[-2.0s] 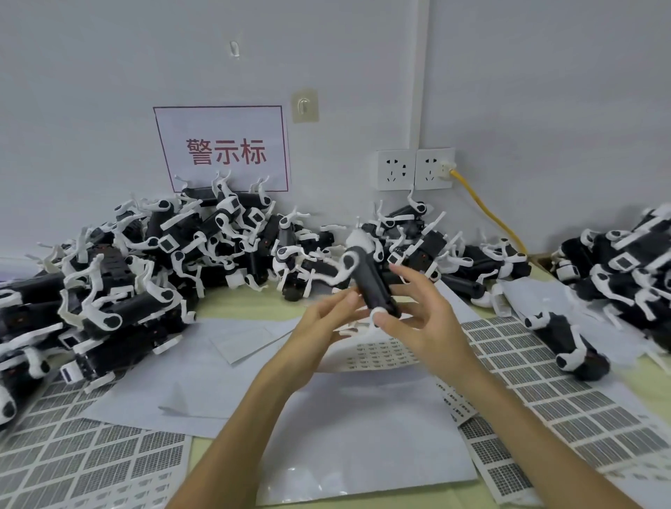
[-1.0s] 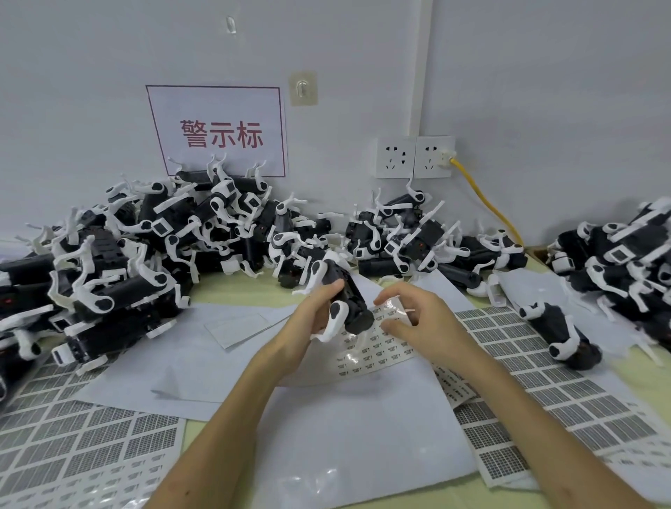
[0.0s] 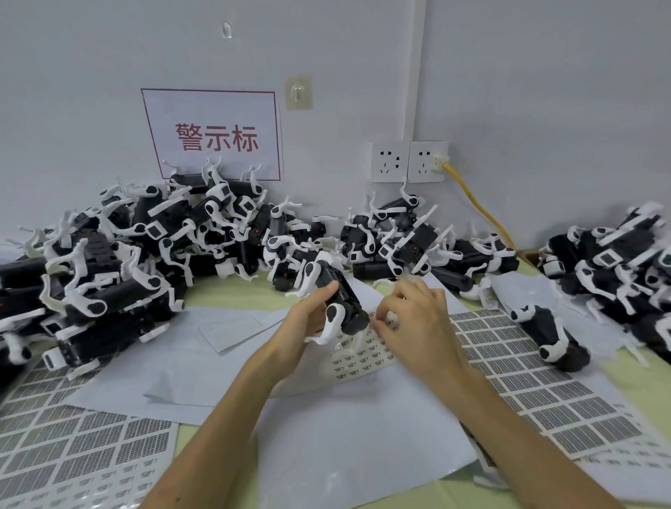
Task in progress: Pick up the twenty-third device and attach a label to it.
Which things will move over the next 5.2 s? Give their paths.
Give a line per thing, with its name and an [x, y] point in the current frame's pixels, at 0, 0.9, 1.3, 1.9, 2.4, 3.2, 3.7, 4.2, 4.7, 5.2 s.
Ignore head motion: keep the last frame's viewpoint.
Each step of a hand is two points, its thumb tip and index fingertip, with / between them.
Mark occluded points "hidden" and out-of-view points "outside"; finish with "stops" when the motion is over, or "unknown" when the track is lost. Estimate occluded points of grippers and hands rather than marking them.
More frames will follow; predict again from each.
black and white robot dog toy: [339, 298] [345, 301] [346, 305] [337, 302] [329, 292] [321, 287] [325, 286] [328, 288] [323, 280] [363, 272]
left hand: [342, 284]/[355, 286] [351, 292]/[363, 310] [356, 299]/[363, 319] [341, 289]/[356, 312] [324, 275]/[348, 303] [315, 266]/[347, 290] [318, 268]/[340, 288] [323, 270]/[343, 291] [330, 270]/[347, 286] [358, 281]/[371, 310]
right hand: [366, 320]/[379, 318] [377, 331]/[376, 331] [377, 339]/[379, 343] [374, 328]/[373, 335] [374, 309]/[374, 309] [375, 306]/[384, 309] [375, 308]/[369, 299] [377, 310]/[376, 309] [361, 309]/[379, 270] [384, 284]/[411, 253]

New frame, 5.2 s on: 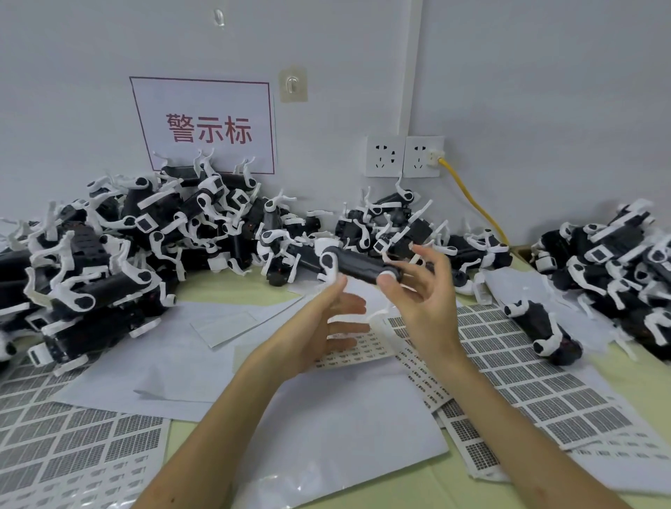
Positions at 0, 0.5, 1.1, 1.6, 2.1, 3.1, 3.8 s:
black and white robot dog toy: [359, 267] [357, 301] [339, 300] [352, 303] [355, 302] [360, 302] [365, 305]
left hand: [353, 276]/[366, 305] [352, 286]/[364, 296] [347, 299]/[356, 307] [366, 310]/[363, 294] [374, 309]/[361, 294] [380, 315]/[363, 297] [375, 308]/[381, 299]
right hand: [379, 279]/[407, 248] [388, 275]/[401, 255] [384, 283]/[374, 295] [373, 291]/[369, 292] [375, 287]/[372, 288] [377, 289]/[375, 292] [368, 288]/[378, 309]

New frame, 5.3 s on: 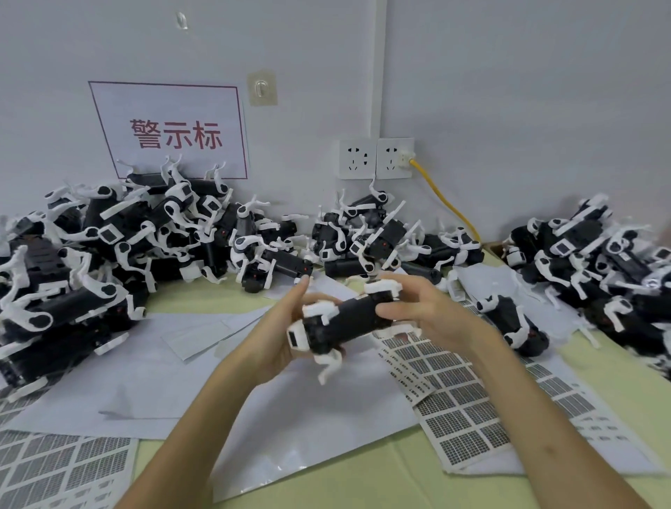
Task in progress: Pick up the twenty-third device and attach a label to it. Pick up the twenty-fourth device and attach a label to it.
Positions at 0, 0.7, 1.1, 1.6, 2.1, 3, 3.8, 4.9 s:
black and white robot dog toy: [348, 320] [493, 250] stops
black and white robot dog toy: [255, 272] [255, 272] [255, 272] [249, 268] [254, 267] [358, 269] [295, 302] [318, 311]
sheet of small labels: [306, 334] [306, 334] [291, 350] [285, 345] [289, 344] [319, 331] [312, 341] [306, 364]
left hand: [316, 279]/[344, 310] [273, 285]/[293, 293] [283, 303]/[280, 299] [255, 278]/[239, 271] [221, 232]/[225, 249] [335, 278]/[347, 285] [317, 289]/[316, 292] [337, 323]/[341, 304]
right hand: [376, 306]/[363, 285] [393, 279]/[383, 273] [326, 358]/[318, 332] [325, 358]/[316, 333] [324, 355]/[316, 329] [361, 267]/[358, 249] [347, 331]/[338, 295] [343, 308]/[346, 308]

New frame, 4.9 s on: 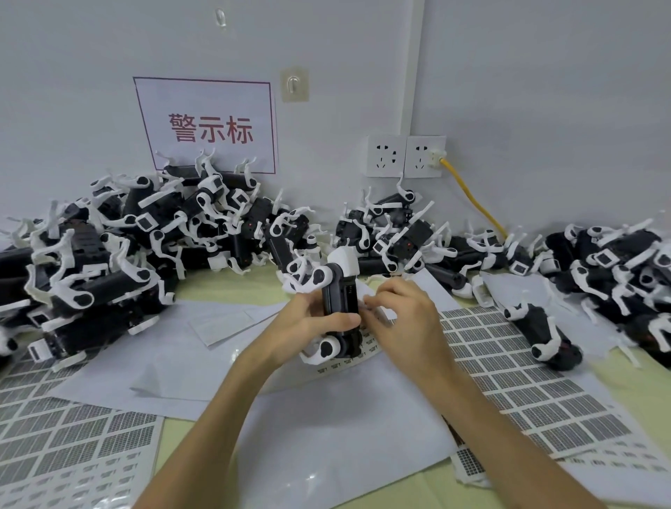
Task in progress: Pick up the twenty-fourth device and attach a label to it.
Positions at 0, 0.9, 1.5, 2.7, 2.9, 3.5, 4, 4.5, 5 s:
black and white robot dog toy: [340, 306] [327, 292] [317, 283] [337, 296] [341, 300] [324, 280] [381, 270] [362, 309] [342, 292]
left hand: [358, 320]/[363, 301] [341, 299]/[345, 291] [326, 282]/[338, 290] [357, 303]/[362, 292] [361, 308]/[361, 293] [309, 262]/[351, 273] [305, 298]/[327, 296] [368, 303]/[378, 295] [356, 291]/[355, 284]
right hand: [364, 306]/[367, 306] [378, 288]/[376, 284] [371, 294]/[378, 296] [371, 307]/[370, 303] [367, 311]/[370, 309] [343, 311]/[364, 276] [413, 262]/[426, 252] [383, 277]/[391, 262] [378, 281]/[378, 284]

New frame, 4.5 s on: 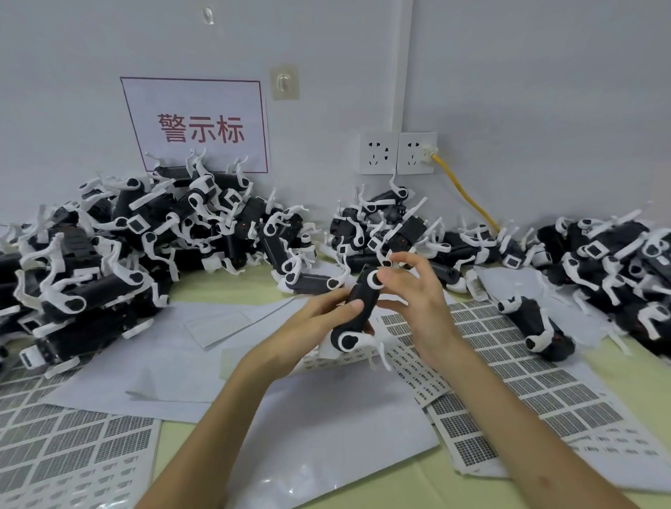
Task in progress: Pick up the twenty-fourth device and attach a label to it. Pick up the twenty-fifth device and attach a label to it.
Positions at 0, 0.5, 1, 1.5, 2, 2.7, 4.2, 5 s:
black and white robot dog toy: [358, 306] [337, 289] [347, 298] [349, 298] [350, 299] [358, 305] [530, 228] [530, 228]
left hand: [363, 300]/[374, 292] [351, 288]/[350, 281] [364, 304]/[359, 284] [369, 304]/[362, 283] [372, 306]/[364, 284] [366, 304]/[376, 302] [326, 312]/[318, 279] [345, 301]/[344, 278]
right hand: [378, 273]/[385, 258] [373, 278]/[373, 281] [365, 282]/[359, 283] [366, 285]/[360, 288] [365, 285]/[368, 298] [367, 286]/[371, 302] [439, 270]/[433, 252] [383, 309]/[375, 291]

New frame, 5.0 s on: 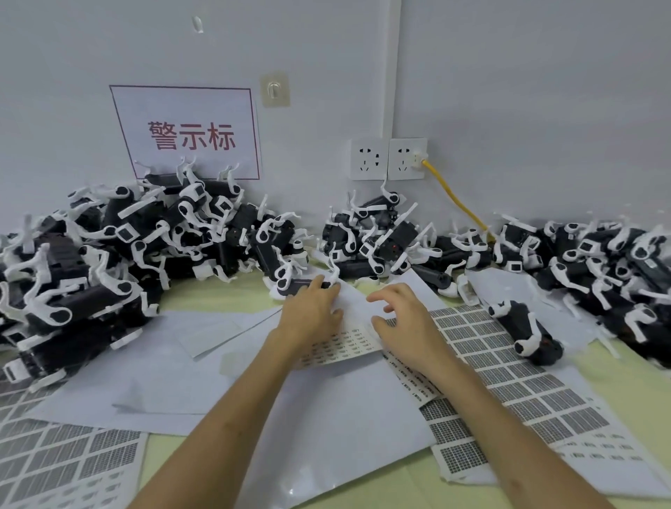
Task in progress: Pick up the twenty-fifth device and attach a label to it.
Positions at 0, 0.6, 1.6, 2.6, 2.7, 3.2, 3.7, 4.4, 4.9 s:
black and white robot dog toy: [305, 288] [327, 280] [270, 298] [303, 317] [300, 317] [303, 315] [306, 319] [304, 317] [302, 313]
sheet of small labels: [325, 344] [325, 344] [314, 359] [312, 375] stops
glossy white backing sheet: [325, 425] [325, 425] [325, 425] [333, 451] [334, 451] [336, 450] [341, 449] [344, 447] [339, 449]
left hand: [337, 308]/[336, 284] [323, 268]/[329, 243] [275, 271]/[293, 288] [315, 298]/[329, 313] [316, 298]/[327, 314] [318, 302]/[330, 318] [321, 306]/[331, 322] [315, 302]/[331, 310] [314, 301]/[328, 310]
right hand: [374, 316]/[366, 297] [361, 290]/[380, 246] [347, 349]/[350, 320] [349, 317]/[341, 304] [349, 317]/[341, 306] [351, 321]/[347, 315] stops

